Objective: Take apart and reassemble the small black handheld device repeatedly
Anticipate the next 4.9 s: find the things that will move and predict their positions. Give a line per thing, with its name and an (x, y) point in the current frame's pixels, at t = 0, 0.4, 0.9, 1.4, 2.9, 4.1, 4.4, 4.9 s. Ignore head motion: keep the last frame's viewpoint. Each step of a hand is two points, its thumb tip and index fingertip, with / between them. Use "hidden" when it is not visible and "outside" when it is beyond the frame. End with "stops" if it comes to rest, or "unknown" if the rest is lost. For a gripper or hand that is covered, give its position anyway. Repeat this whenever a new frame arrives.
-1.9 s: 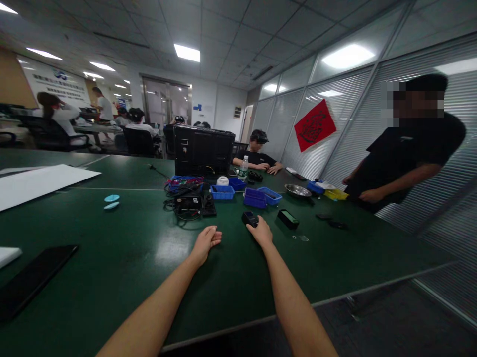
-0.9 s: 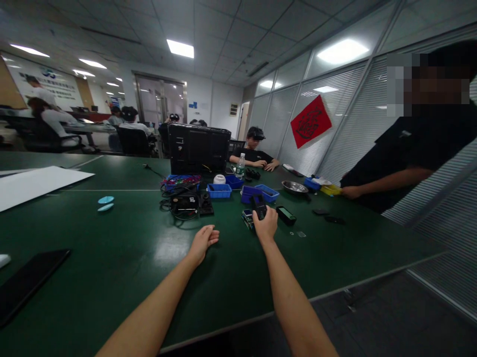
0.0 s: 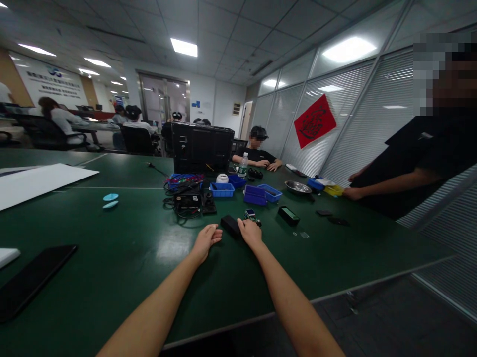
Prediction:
black handheld device casing: (230, 226) (228, 226) (228, 237) stops
green circuit board with small screen: (253, 217) (253, 217) (250, 215) (251, 217) (240, 224) (241, 223) (238, 215) (231, 229)
left hand: (215, 226)/(218, 227) (216, 228)/(215, 223) (227, 242)/(221, 223) stops
right hand: (239, 219)/(240, 228) (233, 227)/(232, 222) (244, 216)/(243, 223) (250, 220)/(255, 221) (241, 228)/(243, 221) (243, 229)/(244, 221) (244, 220)/(243, 214) (236, 234)/(233, 225)

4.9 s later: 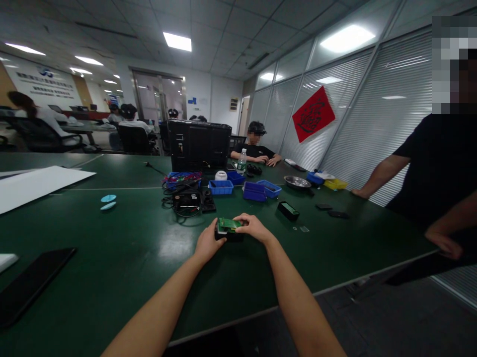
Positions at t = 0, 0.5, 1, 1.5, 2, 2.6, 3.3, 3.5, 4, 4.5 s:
black handheld device casing: (229, 236) (230, 235) (229, 233) (229, 230) (250, 213) (248, 214) (241, 216) (241, 215) (234, 219) (236, 217)
green circuit board with small screen: (230, 226) (231, 227) (229, 229) (230, 225) (251, 211) (249, 212) hidden hidden hidden hidden
right hand: (236, 231)/(233, 221) (237, 231)/(234, 222) (236, 230)/(232, 220) (235, 232)/(236, 223) (247, 218)/(255, 216) (248, 217)/(253, 214) (242, 221)/(248, 214) (243, 222)/(247, 215) (233, 226)/(238, 216) (237, 225)/(244, 220)

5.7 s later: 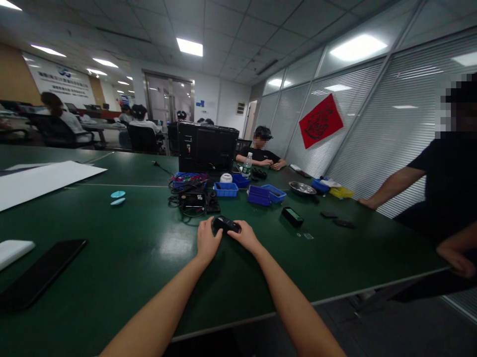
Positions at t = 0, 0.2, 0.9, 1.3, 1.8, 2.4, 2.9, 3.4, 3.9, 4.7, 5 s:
black handheld device casing: (226, 225) (216, 226) (204, 231) (150, 230) (110, 225) (132, 226) (199, 227) (232, 222) (248, 218) (258, 215) (263, 209)
left hand: (220, 230)/(214, 217) (221, 229)/(210, 217) (205, 241)/(198, 221) (154, 238)/(140, 222) (121, 225)/(93, 221) (138, 229)/(118, 222) (205, 233)/(192, 220) (224, 224)/(220, 217) (220, 224)/(217, 220) (221, 225)/(220, 222) (221, 225)/(221, 222)
right hand: (229, 233)/(231, 224) (223, 237)/(222, 231) (237, 226)/(235, 224) (237, 226)/(236, 224) (244, 223)/(242, 221) (248, 221)/(246, 219) (246, 221)/(244, 220) (230, 226)/(237, 215) (248, 223)/(255, 217) (257, 220)/(264, 216) (261, 213)/(269, 208)

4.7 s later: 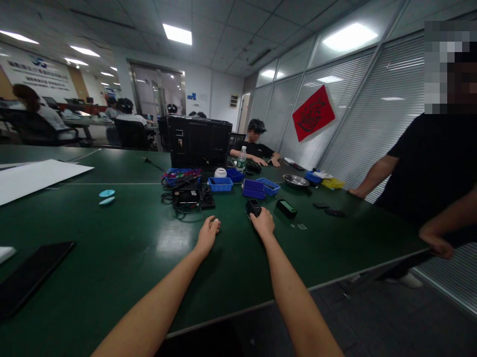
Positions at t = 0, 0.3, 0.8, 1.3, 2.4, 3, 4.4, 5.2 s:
black handheld device casing: (253, 208) (258, 202) (231, 216) (231, 220) (230, 228) stops
left hand: (216, 220)/(216, 217) (217, 220)/(216, 217) (217, 221)/(216, 217) (217, 220)/(215, 217) (227, 229)/(222, 216) (224, 229)/(221, 216) (226, 230)/(220, 215) (226, 235)/(221, 216)
right hand: (252, 214)/(260, 209) (256, 206)/(264, 201) (234, 218)/(236, 212) (234, 218)/(236, 212) (258, 208)/(259, 210) (246, 217)/(253, 212) (244, 223)/(248, 213) (252, 221)/(254, 214)

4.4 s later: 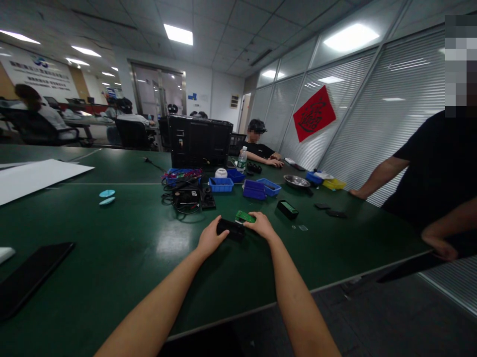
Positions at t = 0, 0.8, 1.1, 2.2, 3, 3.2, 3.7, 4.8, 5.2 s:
black handheld device casing: (231, 229) (232, 230) (232, 230) (231, 231) (232, 231) (232, 230) (232, 230) (245, 217) (240, 218)
green circuit board with small screen: (245, 217) (249, 216) (245, 208) (233, 221) (233, 225) (232, 226) (232, 226) (245, 214) (239, 221)
right hand: (245, 224)/(248, 214) (253, 222)/(254, 215) (250, 214)/(251, 208) (240, 225)/(238, 217) (239, 231)/(235, 222) (239, 231)/(235, 220) (237, 234)/(234, 222) (246, 219)/(250, 216) (241, 227)/(245, 215)

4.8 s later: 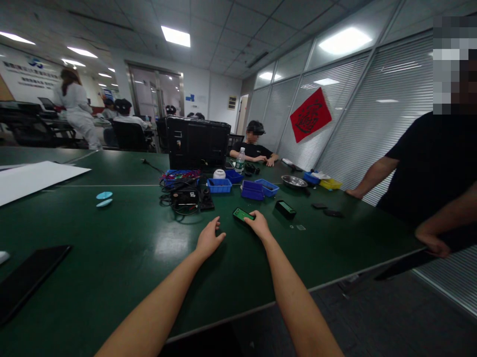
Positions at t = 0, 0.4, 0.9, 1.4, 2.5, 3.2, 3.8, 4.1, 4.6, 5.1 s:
black handheld device casing: (244, 217) (239, 218) (243, 215) (234, 217) (219, 223) (175, 229) (92, 228) (93, 228) (162, 227) (221, 221)
left hand: (223, 234)/(219, 217) (223, 234)/(220, 218) (224, 235)/(220, 218) (223, 234)/(220, 218) (218, 231)/(213, 214) (176, 236)/(165, 220) (107, 226)/(71, 229) (104, 227)/(77, 226) (165, 227)/(155, 221) (225, 224)/(216, 216)
right hand: (245, 219)/(248, 217) (240, 227)/(243, 215) (244, 223)/(248, 215) (229, 224)/(235, 216) (230, 217)/(229, 214) (238, 219)/(235, 216) (237, 220)/(234, 218) (237, 221)/(234, 218) (237, 221)/(234, 218) (241, 216)/(239, 215)

